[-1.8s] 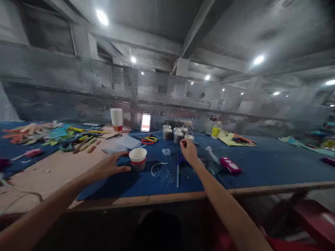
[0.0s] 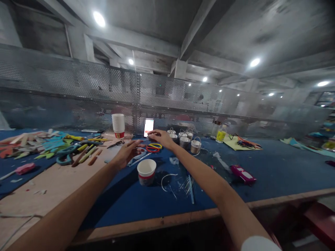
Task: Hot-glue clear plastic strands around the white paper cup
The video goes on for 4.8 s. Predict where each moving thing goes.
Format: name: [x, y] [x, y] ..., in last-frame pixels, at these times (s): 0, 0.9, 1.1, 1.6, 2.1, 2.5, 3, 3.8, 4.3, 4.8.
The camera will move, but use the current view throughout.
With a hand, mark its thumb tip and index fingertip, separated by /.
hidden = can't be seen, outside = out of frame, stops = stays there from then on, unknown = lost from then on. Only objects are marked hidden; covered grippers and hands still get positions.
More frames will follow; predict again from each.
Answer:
clear plastic strand: [145, 139] [141, 143] [143, 143] [142, 144] [141, 142] [147, 135] [162, 131] [139, 144] [147, 138] [157, 135]
left hand: [143, 141]/[142, 142] [139, 145]/[138, 141] [139, 145]/[138, 142] [140, 143]/[140, 142] [138, 145]/[136, 145] [132, 143]/[130, 141] [128, 142]/[127, 138] [132, 141]/[132, 137] [127, 140]/[126, 138] [118, 134]/[123, 135]
right hand: [148, 136]/[146, 135] [141, 142]/[140, 142] [143, 141]/[142, 141] [141, 148]/[141, 149] [144, 136]/[146, 137] [166, 123]/[168, 124] [203, 116]/[205, 118] [135, 150]/[140, 148] [163, 125]/[165, 126] [189, 112]/[190, 114]

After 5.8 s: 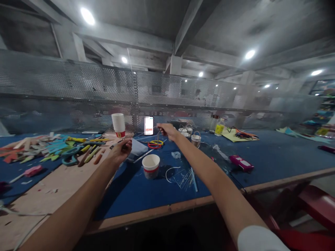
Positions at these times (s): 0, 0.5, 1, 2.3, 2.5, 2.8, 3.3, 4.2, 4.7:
red and yellow scissors: [154, 144] [154, 144] [154, 144] [153, 140] [153, 139] [156, 133] [154, 128] [151, 118] [159, 115]
clear plastic strand: [145, 137] [155, 134] [142, 138] [142, 144] [141, 145] [142, 145] [143, 143] [145, 143] [143, 145]
right hand: [155, 124]/[158, 128] [180, 104]/[180, 111] [149, 137]/[146, 135] unknown

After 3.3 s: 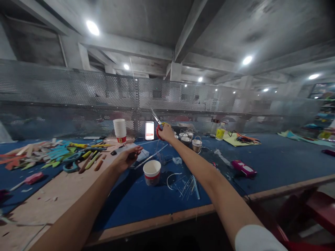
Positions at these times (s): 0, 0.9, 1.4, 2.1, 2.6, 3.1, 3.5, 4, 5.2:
red and yellow scissors: [156, 133] [153, 124] [161, 121] [147, 138] [149, 132] [155, 136] [157, 144] [156, 144] hidden
clear plastic strand: [144, 149] [146, 148] [144, 151] [140, 143] [143, 143] [143, 143] [140, 144] stops
left hand: [140, 151]/[139, 146] [146, 152]/[145, 145] [145, 151]/[142, 150] [138, 145]/[140, 141] [142, 144]/[143, 146] [137, 142]/[136, 146] [138, 144]/[137, 145] [139, 146]/[140, 146] [137, 143]/[137, 143]

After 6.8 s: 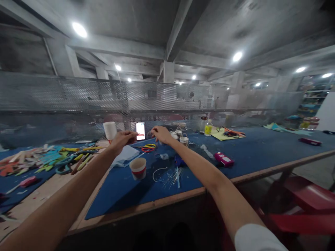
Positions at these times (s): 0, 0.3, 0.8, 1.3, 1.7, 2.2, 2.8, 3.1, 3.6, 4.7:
white paper cup with red band: [138, 169] [138, 169] [138, 169] [139, 169] [141, 164] [153, 150] [153, 150] [152, 149] stops
clear plastic strand: [145, 135] [148, 137] [148, 141] [157, 148] [159, 150] [161, 148] [161, 150] [160, 149] stops
left hand: [142, 134]/[137, 136] [136, 131]/[132, 133] [147, 141]/[144, 143] [139, 181]/[133, 166] [147, 172]/[144, 162] [154, 153]/[156, 150] [151, 154]/[154, 151] [151, 154]/[154, 151] [150, 153]/[153, 151] [147, 151]/[152, 147]
right hand: [151, 132]/[151, 134] [161, 134]/[160, 135] [149, 138]/[153, 142] [160, 145]/[158, 147] [161, 145]/[159, 149] [161, 147]/[159, 151] [161, 150]/[158, 152] [162, 149]/[160, 151] [161, 149]/[159, 151] [165, 151]/[158, 146]

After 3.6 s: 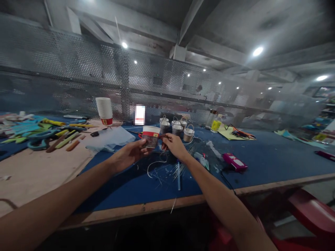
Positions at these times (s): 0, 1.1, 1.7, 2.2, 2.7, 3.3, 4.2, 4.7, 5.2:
white paper cup with red band: [150, 137] [149, 135] [149, 136] [151, 140] [152, 146] [151, 147] [157, 155] [153, 147] [144, 137]
clear plastic strand: [160, 137] [160, 135] [161, 136] [159, 136] [156, 142] [155, 144] [158, 141] hidden hidden
left hand: [147, 141]/[151, 138] [144, 137]/[150, 134] [145, 138]/[149, 136] [150, 142]/[153, 140] [152, 146]/[156, 145] [154, 148]/[153, 148] [154, 154]/[161, 153] [150, 146]/[157, 142] [143, 136]/[148, 134]
right hand: [161, 138]/[159, 140] [167, 141]/[158, 134] [161, 136]/[162, 138] [161, 135]/[158, 136] [158, 141]/[155, 142] [156, 143]/[154, 145] [162, 140]/[154, 139] [167, 138]/[164, 135] [184, 146]/[185, 147]

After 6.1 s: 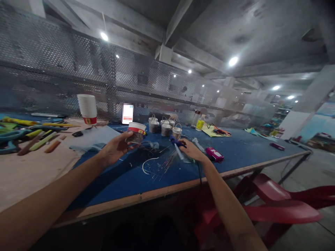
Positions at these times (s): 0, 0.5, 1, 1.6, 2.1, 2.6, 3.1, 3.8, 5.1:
blue hot glue gun: [177, 143] [164, 119] [157, 131] stops
right hand: [178, 148]/[176, 144] [159, 128]/[159, 133] [150, 145]/[153, 146] [149, 146]/[157, 147] stops

